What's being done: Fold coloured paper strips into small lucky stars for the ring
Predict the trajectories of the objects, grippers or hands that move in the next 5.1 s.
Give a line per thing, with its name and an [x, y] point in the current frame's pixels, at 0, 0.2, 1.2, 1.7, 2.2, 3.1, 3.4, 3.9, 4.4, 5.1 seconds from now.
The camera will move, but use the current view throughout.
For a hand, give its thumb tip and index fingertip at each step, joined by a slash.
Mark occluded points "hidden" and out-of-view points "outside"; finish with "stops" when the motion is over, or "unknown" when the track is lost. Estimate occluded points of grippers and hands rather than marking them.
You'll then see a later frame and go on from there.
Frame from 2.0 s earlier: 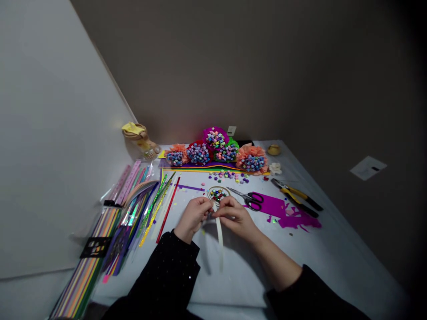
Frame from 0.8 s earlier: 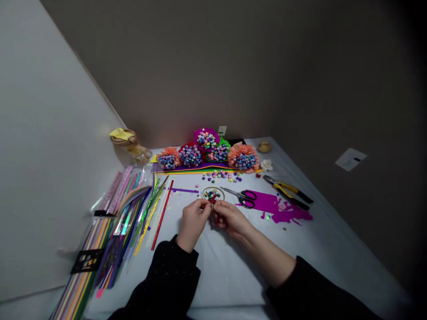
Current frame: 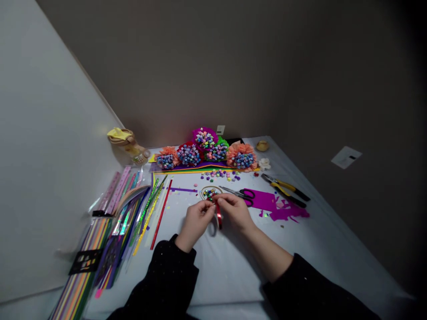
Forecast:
shiny red paper strip with white back: [219, 216] [228, 198] [214, 203] [218, 202] [218, 198] [222, 193] [218, 195] [217, 194] [216, 194] [222, 194]
left hand: [213, 208]/[215, 211] [214, 217]/[216, 220] [210, 204]/[211, 207] [209, 208]/[213, 208] [210, 206]/[211, 210] [211, 207]/[213, 212] [210, 206]/[210, 212] [211, 206]/[213, 210] stops
right hand: [218, 199]/[215, 198] [245, 183]/[241, 178] [214, 207]/[217, 209] [215, 203]/[216, 207] [214, 207]/[213, 205] [217, 200]/[222, 208] [214, 207]/[214, 207] stops

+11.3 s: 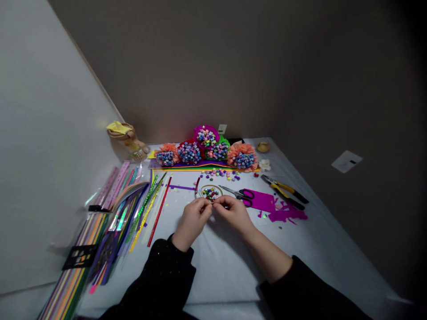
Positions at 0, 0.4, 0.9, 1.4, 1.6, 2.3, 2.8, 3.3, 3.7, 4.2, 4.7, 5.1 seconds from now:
shiny red paper strip with white back: [197, 188] [200, 199] [196, 207] [188, 214] [187, 208] [190, 221] [238, 234] [231, 223] [230, 224] [215, 208] stops
left hand: [209, 206]/[211, 210] [215, 209]/[217, 212] [214, 204]/[213, 205] [212, 205]/[213, 207] [215, 205]/[214, 204] [214, 204]/[214, 208] [212, 206]/[211, 211] [212, 206]/[216, 201] [211, 206]/[216, 205] [212, 206]/[212, 209] [207, 202]/[207, 203] [212, 206]/[213, 207]

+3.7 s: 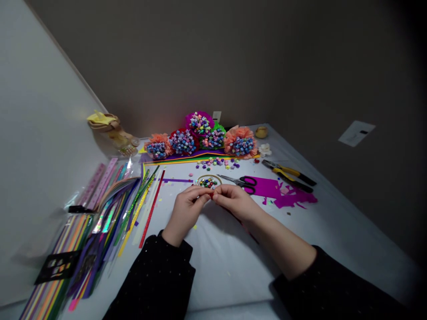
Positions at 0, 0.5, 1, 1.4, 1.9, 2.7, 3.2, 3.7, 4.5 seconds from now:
shiny red paper strip with white back: [232, 213] [213, 197] [212, 190] [213, 193] [213, 193] [196, 189] [197, 188] [200, 191] [230, 215]
left hand: [208, 195]/[214, 193] [210, 195]/[210, 199] [203, 191]/[204, 192] [209, 195]/[210, 196] [212, 195]/[211, 198] [211, 193]/[207, 203] [208, 192]/[208, 197] [211, 195]/[211, 197] [207, 194]/[208, 199]
right hand: [212, 196]/[217, 201] [214, 197]/[217, 202] [220, 190]/[220, 190] [217, 193]/[216, 196] [217, 194]/[218, 198] [214, 197]/[210, 194] [215, 195]/[214, 197] [217, 195]/[217, 198] [212, 198]/[213, 201]

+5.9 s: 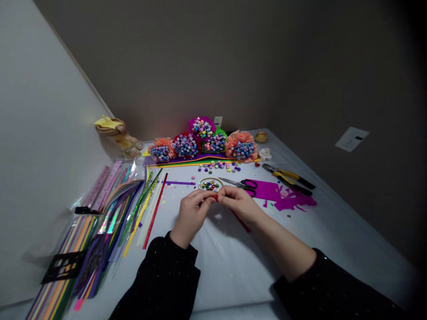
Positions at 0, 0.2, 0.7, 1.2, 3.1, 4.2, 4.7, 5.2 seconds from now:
shiny red paper strip with white back: [236, 216] [217, 198] [214, 194] [199, 182] [221, 188] [213, 212] [211, 195] [212, 195]
left hand: [213, 198]/[217, 196] [214, 199]/[216, 200] [211, 196]/[211, 201] [214, 197]/[214, 201] [204, 189]/[202, 196] [211, 195]/[212, 201] [207, 192]/[208, 197] [209, 197]/[211, 200]

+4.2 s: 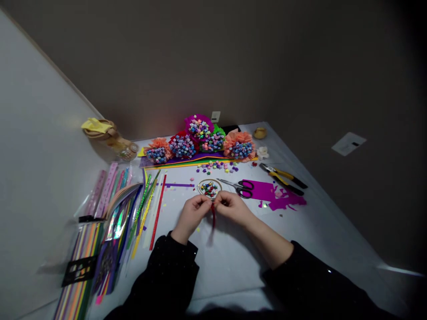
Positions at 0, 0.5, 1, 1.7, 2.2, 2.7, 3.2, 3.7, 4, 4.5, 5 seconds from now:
shiny red paper strip with white back: [213, 218] [210, 201] [211, 200] [212, 200] [215, 193] [210, 192] [201, 193] [203, 197] [201, 198] [197, 197] [203, 197]
left hand: [211, 202]/[212, 206] [207, 199]/[208, 202] [209, 203]/[211, 205] [208, 202]/[208, 205] [202, 198]/[203, 199] [209, 202]/[210, 205] [209, 202]/[210, 206] [209, 202]/[208, 205] [208, 201]/[209, 204] [180, 190]/[179, 192] [191, 191]/[191, 192]

